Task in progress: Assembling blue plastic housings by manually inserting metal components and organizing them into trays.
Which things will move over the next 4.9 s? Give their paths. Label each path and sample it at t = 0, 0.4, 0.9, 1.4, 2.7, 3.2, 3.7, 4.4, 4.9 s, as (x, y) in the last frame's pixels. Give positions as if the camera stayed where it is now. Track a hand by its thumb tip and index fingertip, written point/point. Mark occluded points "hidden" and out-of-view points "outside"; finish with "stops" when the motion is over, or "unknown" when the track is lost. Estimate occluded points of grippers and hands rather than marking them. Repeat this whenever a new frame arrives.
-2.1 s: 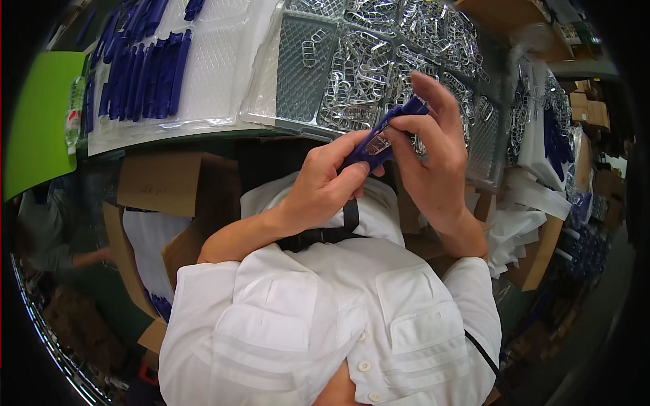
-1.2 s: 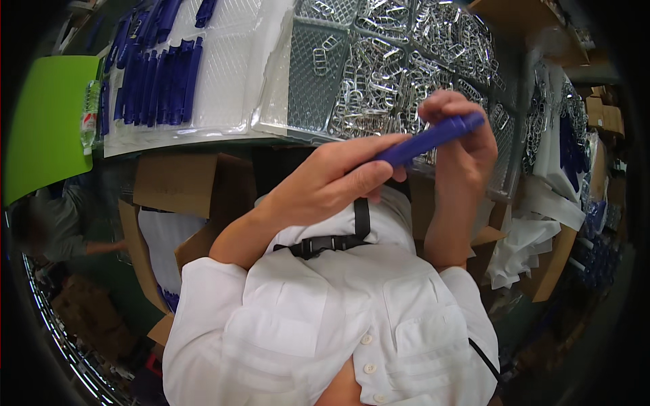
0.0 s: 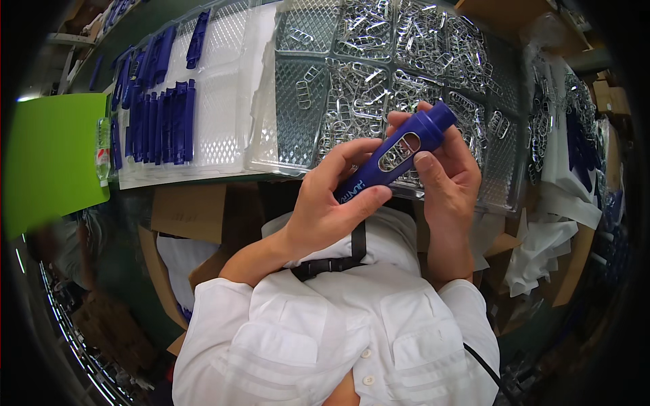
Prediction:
blue plastic housing: (394, 155) (393, 157) (339, 59) hidden hidden hidden hidden hidden (142, 24)
blue plastic housing: hidden hidden hidden hidden hidden hidden (238, 306) (190, 315) (124, 270)
oval metal insert: (399, 152) (390, 159) (344, 45) hidden hidden hidden hidden hidden hidden
oval metal insert: hidden hidden hidden hidden hidden hidden hidden (459, 118) (455, 142)
left hand: (388, 190)/(379, 145) (370, 169)/(386, 159) (325, 81)/(332, 54) (181, 24)/(179, 1) (285, 191)/(287, 172) (130, 266)/(128, 261) (229, 316)/(226, 312) (188, 318)/(188, 312) (124, 290)/(120, 231)
right hand: (427, 152)/(424, 102) (406, 163)/(413, 108) (440, 142)/(440, 104) (475, 156)/(485, 134) (485, 177)/(484, 164) (427, 42)/(423, 27) (434, 36)/(427, 23) (473, 116)/(470, 101) (470, 139)/(472, 129)

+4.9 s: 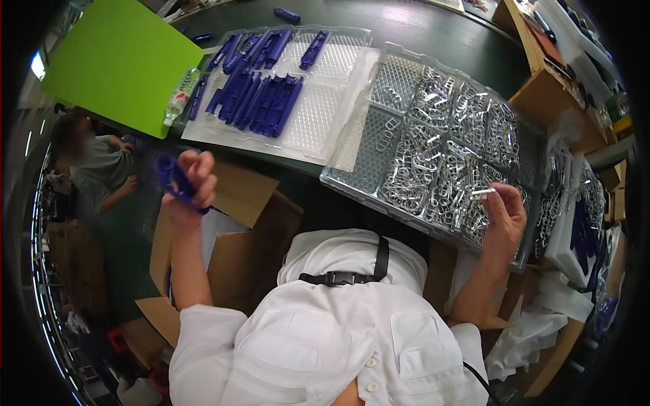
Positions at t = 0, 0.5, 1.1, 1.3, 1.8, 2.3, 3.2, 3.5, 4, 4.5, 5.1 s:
blue plastic housing: (179, 185) (435, 186) (416, 229) (416, 230) (421, 220) (416, 209) (437, 168) (429, 95) hidden hidden hidden
oval metal insert: (482, 193) (499, 231) (427, 222) (421, 226) (421, 217) (410, 210) (441, 166) (432, 90) hidden hidden hidden
left hand: (167, 200)/(196, 152) (419, 175)/(448, 185) (403, 235)/(429, 222) (399, 244)/(427, 226) (411, 228)/(423, 226) (409, 215)/(409, 223) (422, 191)/(430, 150) (426, 115)/(422, 83) (309, 4)/outside (176, 264)/(171, 259) (179, 296)/(172, 295)
right hand: (493, 193)/(496, 186) (508, 230)/(509, 224) (447, 218)/(450, 213) (440, 220)/(443, 216) (444, 208)/(452, 197) (416, 208)/(418, 196) (461, 190)/(465, 161) (481, 193)/(487, 168) (508, 177)/(509, 163) (503, 154)/(503, 146) (499, 159)/(498, 151)

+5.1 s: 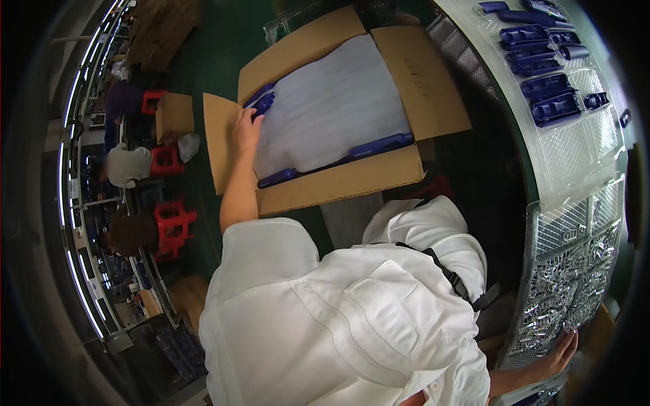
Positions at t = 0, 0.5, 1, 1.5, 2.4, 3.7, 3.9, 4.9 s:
blue plastic housing: (260, 108) (548, 193) (537, 316) (533, 308) (551, 323) (591, 275) hidden hidden
oval metal insert: hidden (556, 343) (542, 319) (534, 310) (551, 323) (594, 277) hidden hidden
left hand: (262, 116)/(256, 109) (566, 164)/(564, 186) (526, 313)/(539, 318) (521, 305)/(534, 309) (545, 321)/(549, 317) (579, 270)/(602, 264) unknown
right hand: (567, 330)/(571, 324) (558, 349)/(564, 344) (548, 327)/(552, 327) (541, 317)/(543, 323) (558, 320)/(566, 319) (536, 324)/(549, 321) (539, 322)/(551, 321) (570, 310)/(577, 301)

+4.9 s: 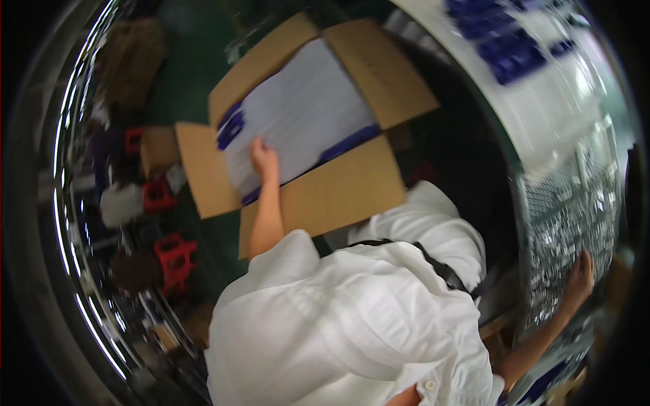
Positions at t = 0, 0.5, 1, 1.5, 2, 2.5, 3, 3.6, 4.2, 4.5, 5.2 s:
blue plastic housing: (233, 128) (228, 130) (305, 66) (553, 247) (542, 275) (542, 279) (536, 280) (541, 273) (553, 281) (569, 266) (602, 221)
oval metal insert: hidden hidden (573, 284) (563, 301) (554, 308) (548, 288) (538, 282) (539, 272) (556, 283) (573, 269) (607, 225)
left hand: (263, 144)/(260, 136) (235, 135)/(228, 128) (287, 49)/(296, 36) (585, 237)/(562, 256) (538, 286)/(552, 270) (523, 280)/(540, 279) (518, 278)/(532, 280) (536, 270)/(527, 273) (536, 283)/(572, 272) (548, 266)/(580, 255) (586, 227)/(612, 213)
right hand: (582, 259)/(586, 248) (586, 262)/(588, 254) (568, 282)/(573, 277) (562, 304)/(569, 294) (555, 314)/(567, 309) (554, 295)/(561, 293) (544, 286)/(554, 285) (546, 270)/(557, 270) (555, 297)/(575, 296) (544, 299)/(559, 295) (545, 295)/(554, 294)

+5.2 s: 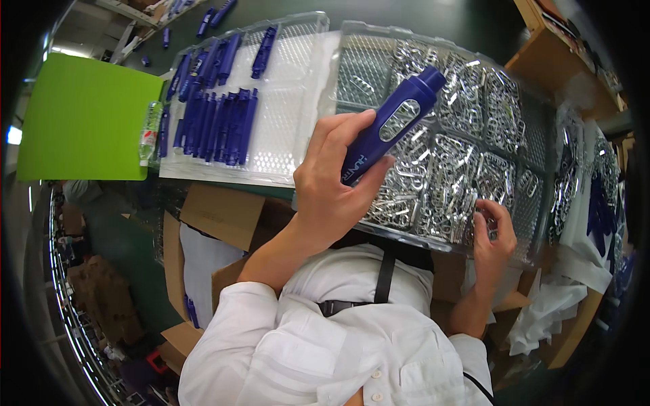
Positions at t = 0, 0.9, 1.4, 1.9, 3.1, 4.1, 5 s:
blue plastic housing: (392, 127) (210, 53) (209, 67) (216, 5) outside stops
oval metal insert: (399, 120) (207, 40) (207, 56) (215, 1) hidden hidden hidden
left hand: (385, 158)/(374, 112) (193, 60)/(225, 52) (205, 78)/(219, 78) (211, 7)/(221, 6) outside outside outside
right hand: (479, 215)/(485, 204) (516, 222)/(518, 213) (529, 231)/(531, 222) (541, 209)/(542, 200) (491, 119)/(491, 111) (490, 136)/(489, 129) (486, 140)/(487, 133)

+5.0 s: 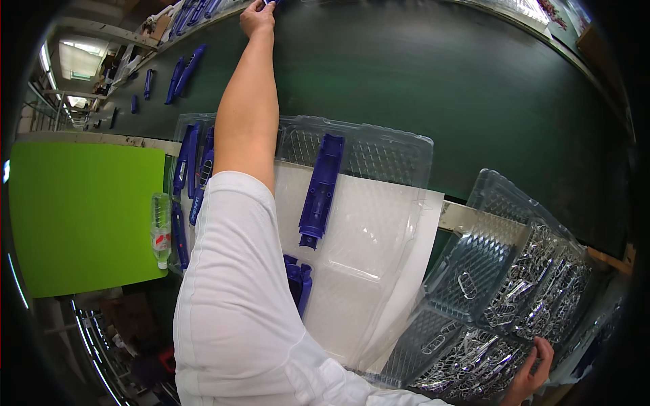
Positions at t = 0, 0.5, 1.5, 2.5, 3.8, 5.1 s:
blue plastic housing: hidden hidden hidden hidden (88, 193) (194, 369)
left hand: (271, 1)/outside outside (287, 8)/outside outside (72, 182)/(57, 161) (193, 371)/(185, 364)
right hand: (535, 347)/(540, 339) (537, 349)/(542, 341) (537, 351)/(541, 344) (533, 353)/(538, 344) (515, 352)/(522, 342) (509, 394)/(515, 385)

